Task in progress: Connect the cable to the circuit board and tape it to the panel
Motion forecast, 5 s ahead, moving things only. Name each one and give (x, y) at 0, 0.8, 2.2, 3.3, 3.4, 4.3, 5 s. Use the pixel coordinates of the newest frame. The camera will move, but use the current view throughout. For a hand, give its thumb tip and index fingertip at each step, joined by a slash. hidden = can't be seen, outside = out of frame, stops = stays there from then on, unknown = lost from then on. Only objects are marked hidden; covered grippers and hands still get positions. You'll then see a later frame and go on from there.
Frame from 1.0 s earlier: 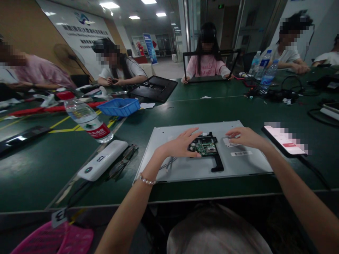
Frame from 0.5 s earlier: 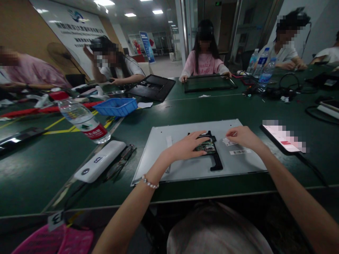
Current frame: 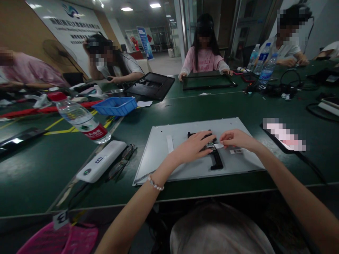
long white tape strip: (170, 143) (170, 143) (170, 143) hidden hidden (174, 148) (176, 152)
left hand: (212, 151)/(217, 138) (210, 153)/(216, 147) (215, 154)/(219, 148) (195, 137)/(199, 127) (182, 135)/(182, 124) (170, 139)/(170, 139) (178, 160)/(178, 145)
right hand: (221, 144)/(221, 143) (219, 144)/(216, 144) (227, 158)/(218, 149) (229, 158)/(221, 149) (230, 158)/(222, 149) (204, 159)/(193, 152) (182, 178)/(177, 170)

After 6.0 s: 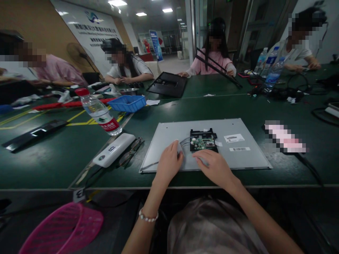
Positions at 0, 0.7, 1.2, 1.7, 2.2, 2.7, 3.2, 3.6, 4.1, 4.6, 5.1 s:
white tape strip: (218, 144) (219, 142) (229, 138) (239, 136) stops
long white tape strip: (180, 147) (178, 145) (172, 139) (173, 135) stops
small white tape piece: (206, 130) (206, 130) (206, 130) (207, 130) (214, 123) (219, 129) (219, 127) (207, 127) hidden hidden hidden
left hand: (181, 152)/(180, 142) (183, 156)/(183, 156) (168, 145)/(172, 142) (176, 144)/(175, 145) (200, 137)/(202, 127) (200, 149)/(199, 128) stops
right hand: (199, 158)/(192, 158) (221, 145)/(218, 141) (231, 135)/(230, 130) (207, 130)/(205, 131) (216, 123)/(213, 123) (220, 131)/(216, 129) (219, 127)/(218, 128) (208, 128)/(206, 129) (208, 131)/(206, 132) (209, 128)/(206, 128) (207, 129)/(206, 131)

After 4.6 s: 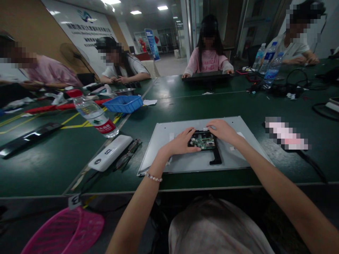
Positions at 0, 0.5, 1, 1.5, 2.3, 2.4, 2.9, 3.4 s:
white tape strip: (240, 134) (240, 134) (240, 134) (228, 138) (223, 136) (220, 139) (218, 143) (218, 144)
left hand: (200, 150)/(197, 129) (200, 150)/(197, 129) (200, 150)/(196, 127) (200, 150)/(196, 128) (200, 150)/(197, 128) (200, 150)/(197, 128) (205, 146)/(206, 129) (215, 150)/(220, 148)
right hand: (208, 128)/(205, 128) (206, 129)/(205, 131) (224, 130)/(221, 131) (231, 139)/(227, 136) (227, 136)/(224, 134) (223, 138)/(223, 137) (220, 143)/(220, 143) (219, 144)/(217, 143)

